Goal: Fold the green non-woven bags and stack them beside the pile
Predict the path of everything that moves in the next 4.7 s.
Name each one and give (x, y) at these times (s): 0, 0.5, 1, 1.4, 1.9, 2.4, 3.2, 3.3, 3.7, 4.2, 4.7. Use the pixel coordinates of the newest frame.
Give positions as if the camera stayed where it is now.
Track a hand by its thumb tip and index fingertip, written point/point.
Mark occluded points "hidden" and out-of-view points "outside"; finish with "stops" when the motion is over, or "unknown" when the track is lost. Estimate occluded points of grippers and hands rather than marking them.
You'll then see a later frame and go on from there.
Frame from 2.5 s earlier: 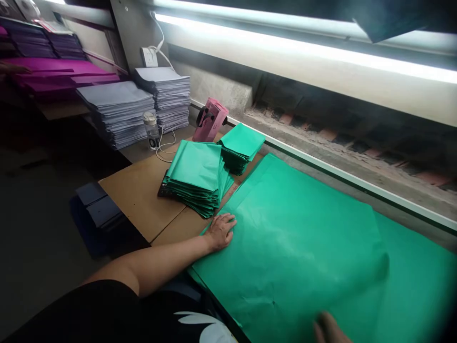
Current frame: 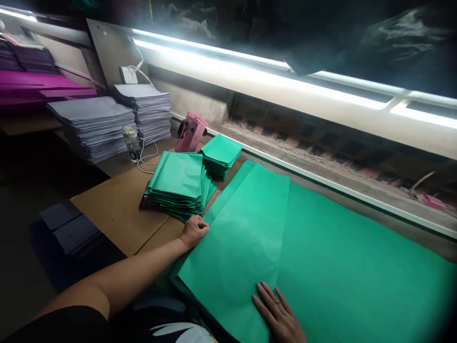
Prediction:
green non-woven bag: (244, 246) (273, 239) (262, 229) (260, 228) (263, 225) (259, 230) (250, 251) (249, 256) (248, 262) (258, 240) (258, 236)
left hand: (207, 227)/(209, 226) (222, 238)/(218, 242) (229, 224)/(229, 220) (231, 223)/(232, 206) (241, 244)/(243, 226) (218, 240)/(235, 226) (219, 253)/(230, 247) (216, 259)/(227, 253) (223, 246)/(226, 243) (231, 218)/(224, 221) (238, 211)/(238, 200)

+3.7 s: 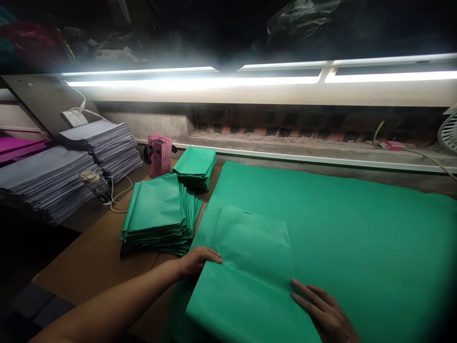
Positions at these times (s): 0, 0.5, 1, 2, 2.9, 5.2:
green non-woven bag: (250, 276) (255, 246) (254, 242) (245, 237) (254, 242) hidden
green non-woven bag: (328, 238) (328, 238) (328, 238) (328, 238) (328, 238) (291, 252)
left hand: (218, 270)/(222, 264) (222, 232)/(216, 238) (226, 222)/(224, 209) (238, 223)/(239, 212) (226, 266)/(225, 240) unknown
right hand: (304, 314)/(293, 292) (290, 265)/(302, 279) (290, 260)/(301, 275) (255, 231)/(263, 224) (312, 279)/(311, 279) outside

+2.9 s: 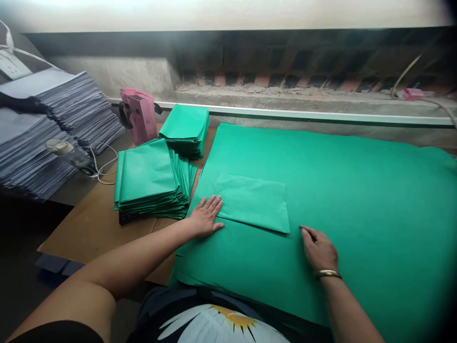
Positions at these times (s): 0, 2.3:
green non-woven bag: (314, 210) (281, 208)
right hand: (303, 229)/(300, 229) outside

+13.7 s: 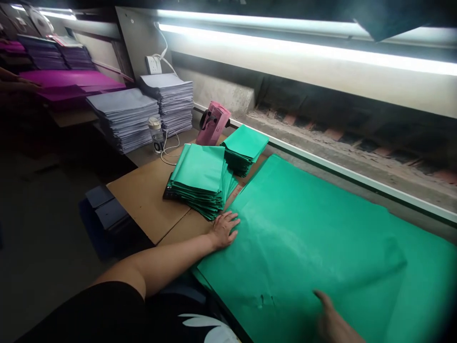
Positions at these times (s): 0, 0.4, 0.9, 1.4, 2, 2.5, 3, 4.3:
green non-woven bag: (300, 252) (280, 239) (270, 240) (270, 245) (267, 242) (270, 251) (269, 250) (276, 225)
left hand: (236, 233)/(240, 222) (240, 228)/(238, 226) (232, 225)/(231, 226) (233, 222)/(233, 226) unknown
right hand: (309, 293)/(302, 277) (231, 258)/(227, 258) (243, 261)/(244, 242) (292, 268)/(291, 253) (305, 264)/(296, 249) (291, 264)/(293, 251) (287, 267)/(293, 250) (299, 191)/(306, 187)

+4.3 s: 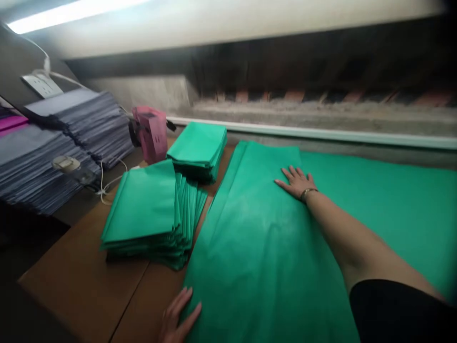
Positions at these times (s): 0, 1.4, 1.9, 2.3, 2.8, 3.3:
green non-woven bag: (261, 243) (320, 325) outside (270, 324) (268, 311) (269, 307)
left hand: (189, 342)/(197, 303) outside outside outside/(198, 298) (235, 342)/(240, 284) (237, 341)/(242, 288)
right hand: (277, 179)/(284, 169) (413, 233)/(370, 232) unknown

